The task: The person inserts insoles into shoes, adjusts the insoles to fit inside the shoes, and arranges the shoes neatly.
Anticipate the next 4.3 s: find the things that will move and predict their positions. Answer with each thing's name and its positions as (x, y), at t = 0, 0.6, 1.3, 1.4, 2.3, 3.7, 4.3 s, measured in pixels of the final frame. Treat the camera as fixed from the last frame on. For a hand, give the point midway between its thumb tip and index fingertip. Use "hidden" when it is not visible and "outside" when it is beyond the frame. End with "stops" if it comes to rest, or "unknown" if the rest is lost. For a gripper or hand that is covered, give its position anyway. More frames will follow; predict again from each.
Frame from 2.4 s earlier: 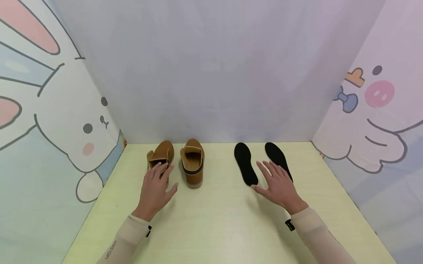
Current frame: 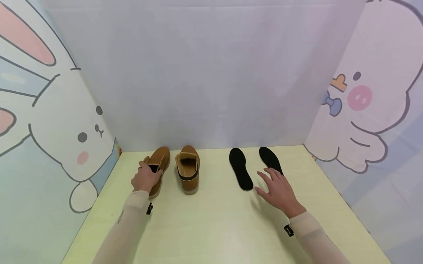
brown leather shoe: (157, 169) (150, 148) (173, 134) (181, 133) (215, 156) (216, 186) (213, 188)
left hand: (148, 169) (140, 153) (163, 140) (168, 140) (207, 159) (210, 186) (210, 186)

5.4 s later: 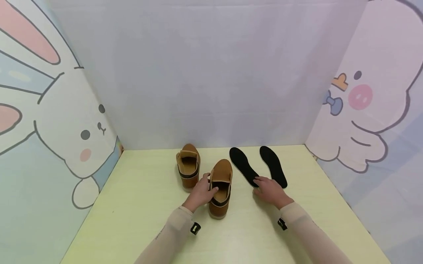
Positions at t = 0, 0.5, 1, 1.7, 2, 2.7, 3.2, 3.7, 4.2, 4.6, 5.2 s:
brown leather shoe: (221, 188) (225, 188) (225, 188) (226, 189) (227, 189) (234, 184) stops
left hand: (214, 182) (216, 183) (217, 180) (211, 172) (210, 174) (215, 176) (239, 177) (231, 173) (218, 169) (216, 172) (224, 180)
right hand: (256, 188) (269, 174) (275, 174) (239, 184) (239, 193) (247, 178) (248, 180) (250, 181) (250, 181) (249, 181) (248, 173)

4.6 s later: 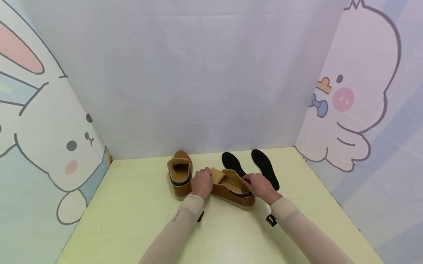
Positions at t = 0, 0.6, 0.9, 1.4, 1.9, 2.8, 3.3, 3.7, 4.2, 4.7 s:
black insole: (234, 164) (234, 164) (234, 164) (234, 164) (234, 164) (234, 164) (234, 164) (234, 164) (245, 170) (251, 175)
left hand: (210, 178) (218, 186) (219, 187) (222, 186) stops
right hand: (243, 185) (241, 177) (237, 175) (239, 175) (238, 182) (239, 167) (250, 171) (252, 174) (254, 181) (250, 177)

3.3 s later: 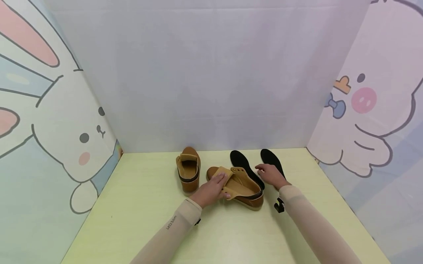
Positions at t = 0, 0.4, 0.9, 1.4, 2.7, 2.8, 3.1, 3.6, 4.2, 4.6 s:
black insole: (247, 169) (247, 169) (249, 172) (255, 176) (258, 166) (258, 165) (260, 165) (268, 193) (251, 196) (244, 194)
right hand: (258, 171) (260, 174) (262, 182) (258, 177) (261, 169) (261, 168) (266, 164) (263, 182) (256, 187) (251, 188)

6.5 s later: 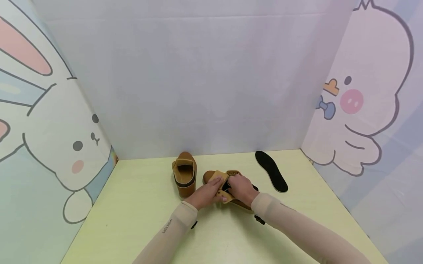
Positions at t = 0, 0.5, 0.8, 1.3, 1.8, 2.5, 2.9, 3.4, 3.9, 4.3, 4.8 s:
right hand: (230, 191) (228, 189) (228, 189) (227, 191) (229, 191) (228, 192) (229, 194) (230, 194) (235, 200) (237, 200) (241, 201)

